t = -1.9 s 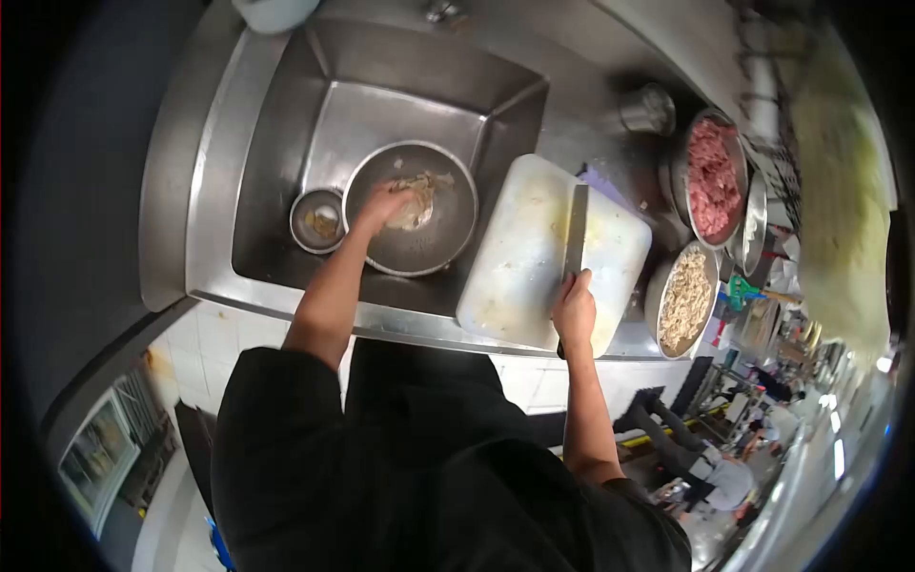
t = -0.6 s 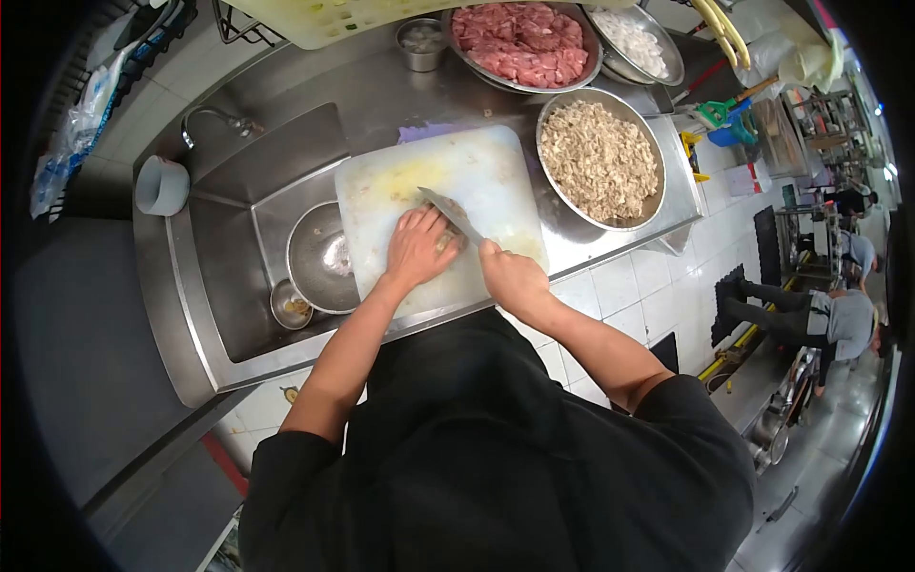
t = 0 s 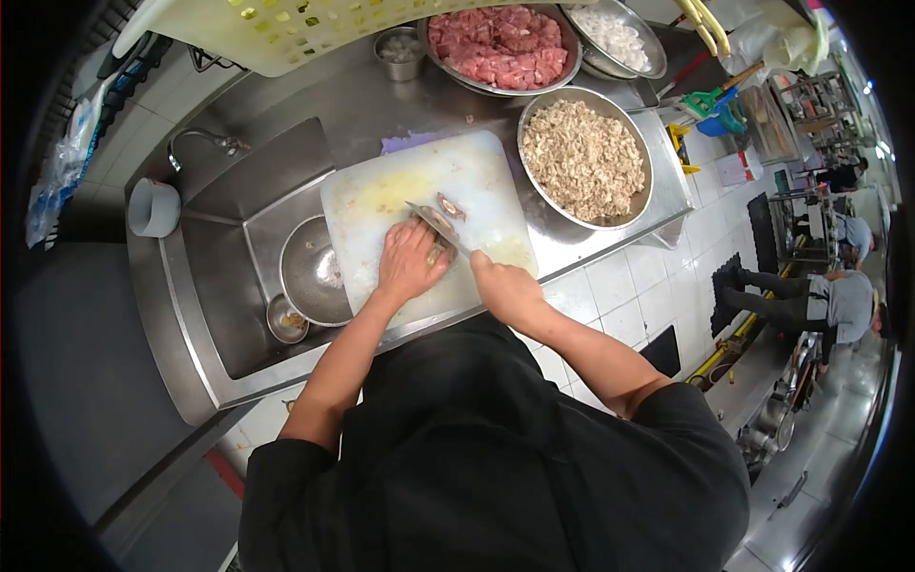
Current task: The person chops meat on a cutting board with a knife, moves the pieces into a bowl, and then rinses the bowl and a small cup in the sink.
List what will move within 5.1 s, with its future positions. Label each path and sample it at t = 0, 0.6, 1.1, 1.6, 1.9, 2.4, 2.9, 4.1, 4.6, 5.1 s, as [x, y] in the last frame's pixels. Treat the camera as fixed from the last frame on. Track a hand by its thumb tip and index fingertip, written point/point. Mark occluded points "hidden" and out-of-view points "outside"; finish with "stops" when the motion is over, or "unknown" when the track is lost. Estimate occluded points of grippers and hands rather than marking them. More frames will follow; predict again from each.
kitchen knife with black handle: [443, 232] [434, 227] [440, 232] [425, 225] [428, 226] [436, 236] [435, 236] [432, 238] [404, 216] [424, 239]
pale cooked meat: [432, 240] [433, 241] [430, 240] [429, 238] [428, 243] [429, 235] [431, 229] [428, 233] [424, 222] [427, 223]
left hand: [444, 255]/[436, 221] [445, 254]/[435, 227] [443, 254]/[433, 227] [437, 256]/[424, 233] [435, 251]/[424, 232] [433, 253]/[423, 232] [432, 253]/[423, 233] [423, 254]/[416, 237] [421, 252]/[416, 236] [416, 251]/[412, 237]
right hand: [488, 277]/[487, 268] [484, 272]/[483, 260] [482, 271]/[481, 263] [480, 271]/[477, 253] [471, 265]/[472, 255] [485, 275]/[483, 265] [486, 273]/[483, 264] [488, 281]/[483, 266] [446, 248]/[444, 238] [464, 279]/[461, 270]

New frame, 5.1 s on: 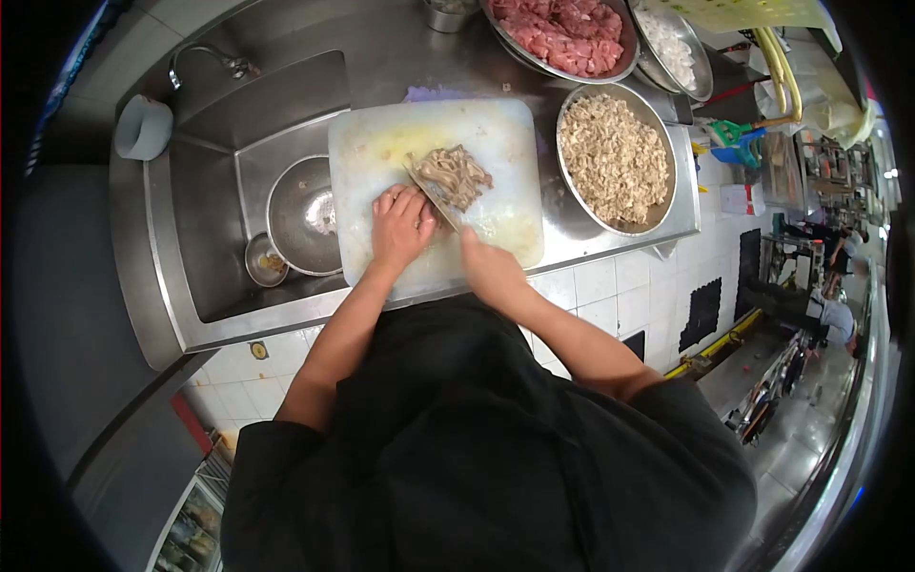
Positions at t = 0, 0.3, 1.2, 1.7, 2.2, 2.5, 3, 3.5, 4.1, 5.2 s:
kitchen knife with black handle: [439, 203] [430, 191] [441, 215] [419, 187] [443, 211] [425, 202] [407, 176] [425, 214] [408, 181] [404, 183]
left hand: [427, 213]/[425, 198] [424, 213]/[422, 201] [420, 215]/[421, 198] [420, 214]/[419, 200] [420, 219]/[417, 202] [418, 220]/[417, 201] [414, 220]/[414, 202] [415, 230]/[412, 204] [412, 229]/[409, 204] [402, 239]/[401, 215]
right hand: [474, 254]/[471, 243] [474, 238]/[472, 224] [482, 276]/[479, 263] [457, 239]/[456, 227] [483, 263]/[483, 250] [461, 257]/[459, 246] [440, 227]/[438, 214] [465, 269]/[463, 258] [443, 225]/[443, 210] [441, 234]/[441, 217]

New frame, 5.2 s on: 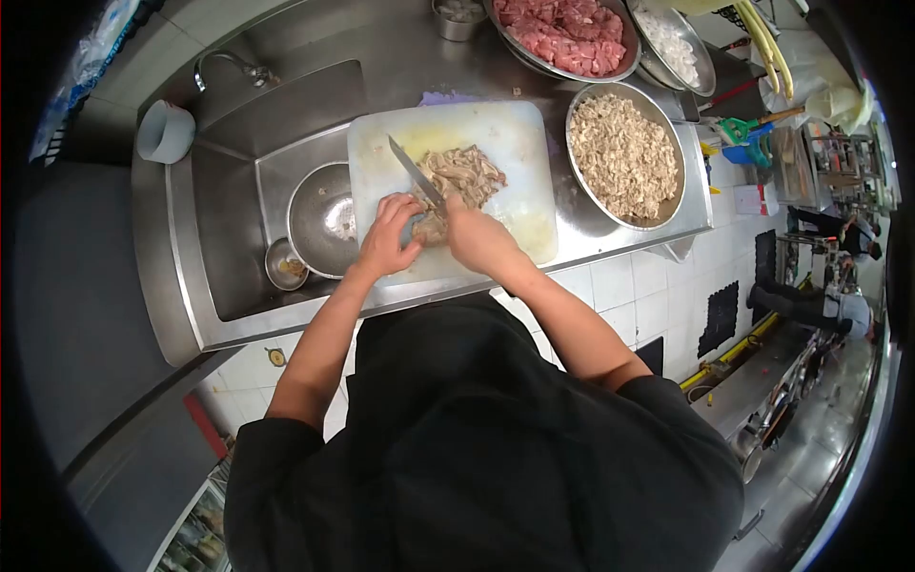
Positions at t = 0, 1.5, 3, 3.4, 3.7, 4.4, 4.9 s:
kitchen knife with black handle: [422, 180] [441, 196] [417, 209] [414, 194] [441, 170] [425, 183] [427, 190]
left hand: [421, 236]/[419, 212] [405, 218]/[404, 203] [406, 223]/[412, 213] [402, 223]/[408, 213] [423, 193]/[425, 176] [421, 206]/[422, 186] [417, 205]/[421, 195]
right hand: [459, 229]/[458, 213] [471, 249]/[474, 235] [463, 245]/[460, 236] [455, 238]/[455, 226] [478, 221]/[477, 207] [456, 235]/[458, 221] [462, 237]/[462, 225]

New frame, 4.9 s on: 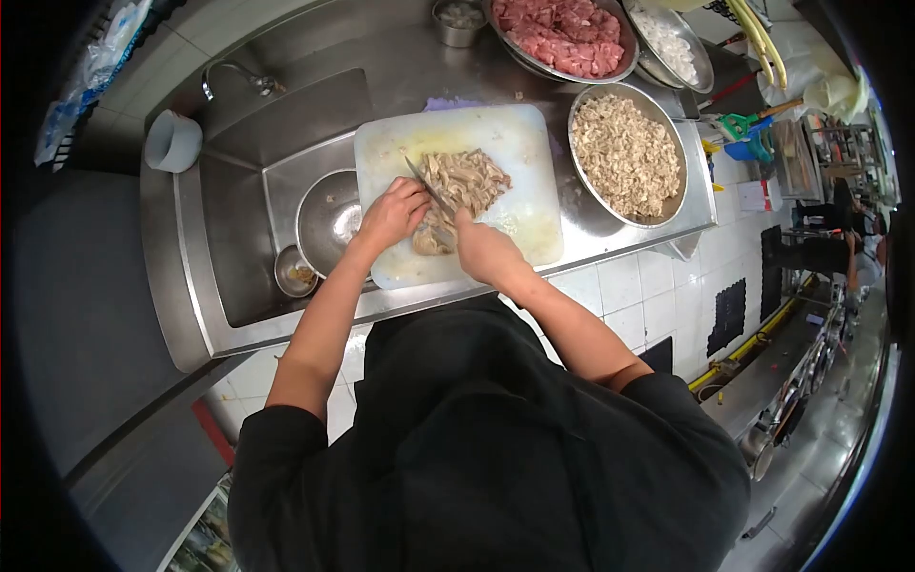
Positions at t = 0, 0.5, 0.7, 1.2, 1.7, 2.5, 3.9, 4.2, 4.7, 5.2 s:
kitchen knife with black handle: [435, 194] [439, 199] [435, 231] [429, 227] [422, 223] [433, 211] [432, 229] [433, 244] [418, 206] [429, 241]
left hand: [424, 209]/[428, 200] [409, 228]/[411, 219] [428, 258]/[429, 243] [423, 260]/[429, 245] [420, 259]/[426, 246] [340, 212]/[340, 206] [408, 251]/[410, 239] [415, 258]/[420, 247] stops
right hand: [469, 239]/[469, 228] [471, 243]/[476, 228] [480, 276]/[479, 263] [475, 263]/[471, 249] [470, 263]/[467, 248] [460, 249]/[467, 239] [475, 266]/[474, 255] [487, 284]/[481, 272] [463, 248]/[463, 239] [480, 282]/[476, 271]

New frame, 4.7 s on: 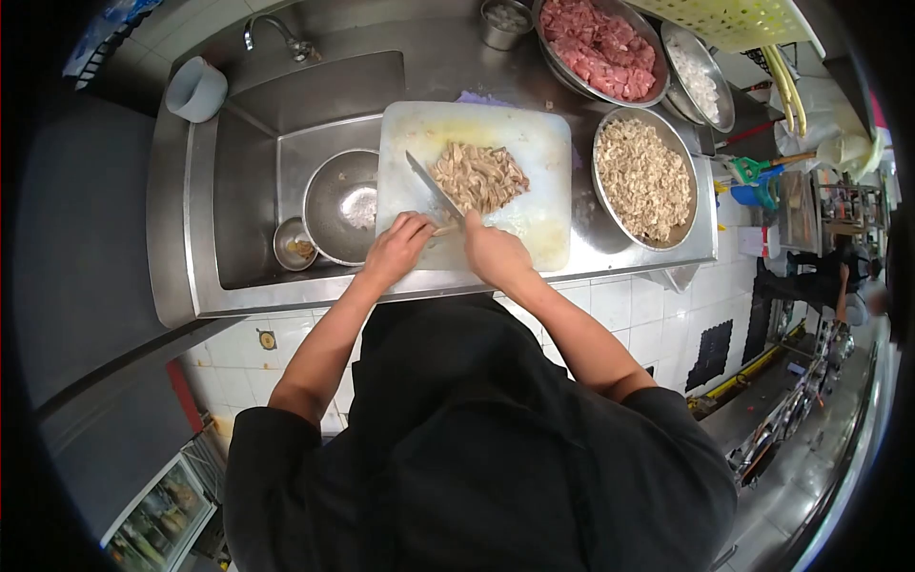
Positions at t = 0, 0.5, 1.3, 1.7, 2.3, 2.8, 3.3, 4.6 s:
kitchen knife with black handle: [439, 192] [445, 228] [419, 202] [408, 199] [456, 198] [439, 209] [451, 197] [484, 158]
left hand: [421, 241]/[431, 229] [425, 246]/[436, 232] [418, 242]/[427, 233] [420, 245]/[426, 237] [344, 198]/[347, 189] [398, 174]/[396, 176] [409, 234]/[413, 217] [444, 224]/[449, 218]
right hand: [478, 241]/[478, 232] [489, 276]/[487, 265] [460, 240]/[458, 231] [446, 234]/[446, 224] [470, 232]/[482, 230] [447, 243]/[457, 239] [470, 228]/[481, 223] [535, 191]/[522, 178]

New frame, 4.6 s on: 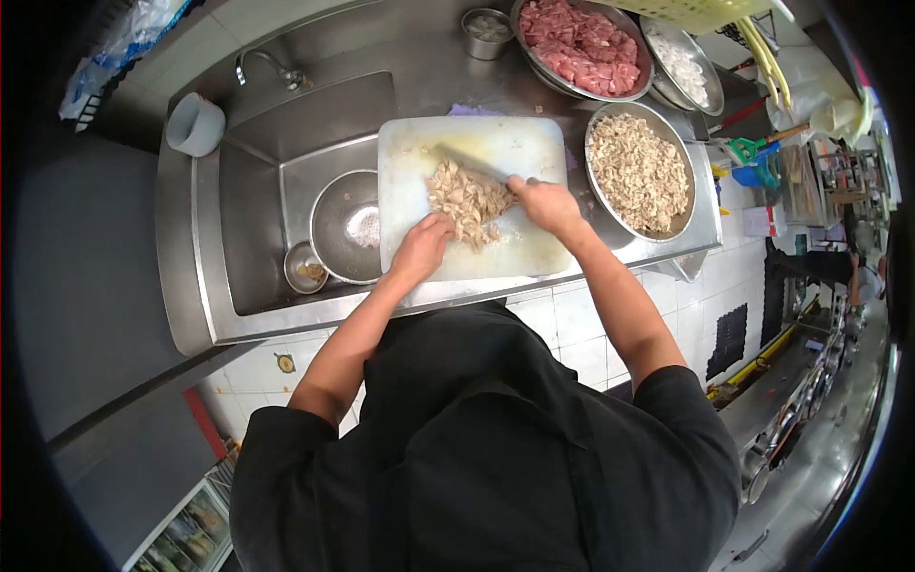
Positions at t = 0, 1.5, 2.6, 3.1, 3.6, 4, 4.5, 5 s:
kitchen knife with black handle: [479, 169] [540, 187] [541, 184] [533, 190] [529, 213] [542, 203] [541, 217] [538, 213]
pale cooked meat: [466, 202] [485, 221] [485, 233] [481, 235] [482, 232] [479, 223] stops
left hand: [446, 237]/[450, 231] [490, 254]/[491, 227] [517, 223]/[521, 217] [517, 219]/[521, 216] [516, 218]/[520, 212] [508, 261]/[522, 212] [523, 231]/[525, 192] [516, 220]/[522, 208]
right hand: [532, 196]/[518, 184] [566, 231]/[568, 221] [532, 235]/[541, 226] [532, 244]/[536, 236] [525, 258]/[532, 249] [543, 245]/[549, 241] [542, 266]/[547, 260] [538, 255]/[543, 246]

